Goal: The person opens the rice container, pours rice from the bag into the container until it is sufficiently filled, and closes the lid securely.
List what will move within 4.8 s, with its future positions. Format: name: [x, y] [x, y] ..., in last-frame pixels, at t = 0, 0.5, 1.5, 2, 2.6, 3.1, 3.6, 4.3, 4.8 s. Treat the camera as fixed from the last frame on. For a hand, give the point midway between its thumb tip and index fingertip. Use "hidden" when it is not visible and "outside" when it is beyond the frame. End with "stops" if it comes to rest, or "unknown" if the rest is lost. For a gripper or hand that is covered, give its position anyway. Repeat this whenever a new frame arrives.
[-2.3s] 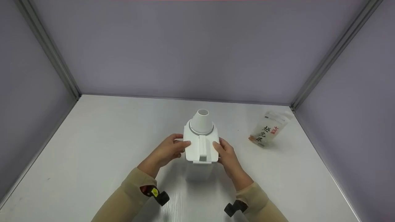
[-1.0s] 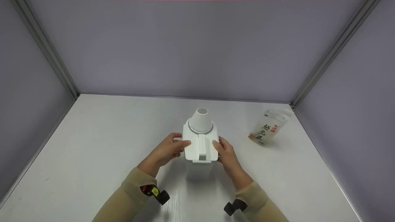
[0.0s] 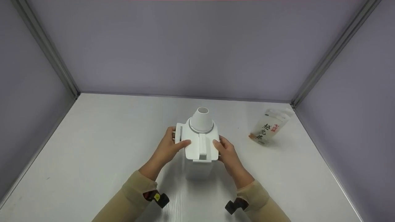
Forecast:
right hand: [214, 137] [213, 137] [213, 136] [209, 137] [212, 134] [215, 135] [216, 135] [215, 136] [219, 127]

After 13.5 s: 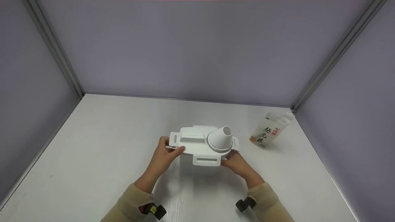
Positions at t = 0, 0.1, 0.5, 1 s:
left hand: [179, 144] [178, 144] [178, 138] [199, 135]

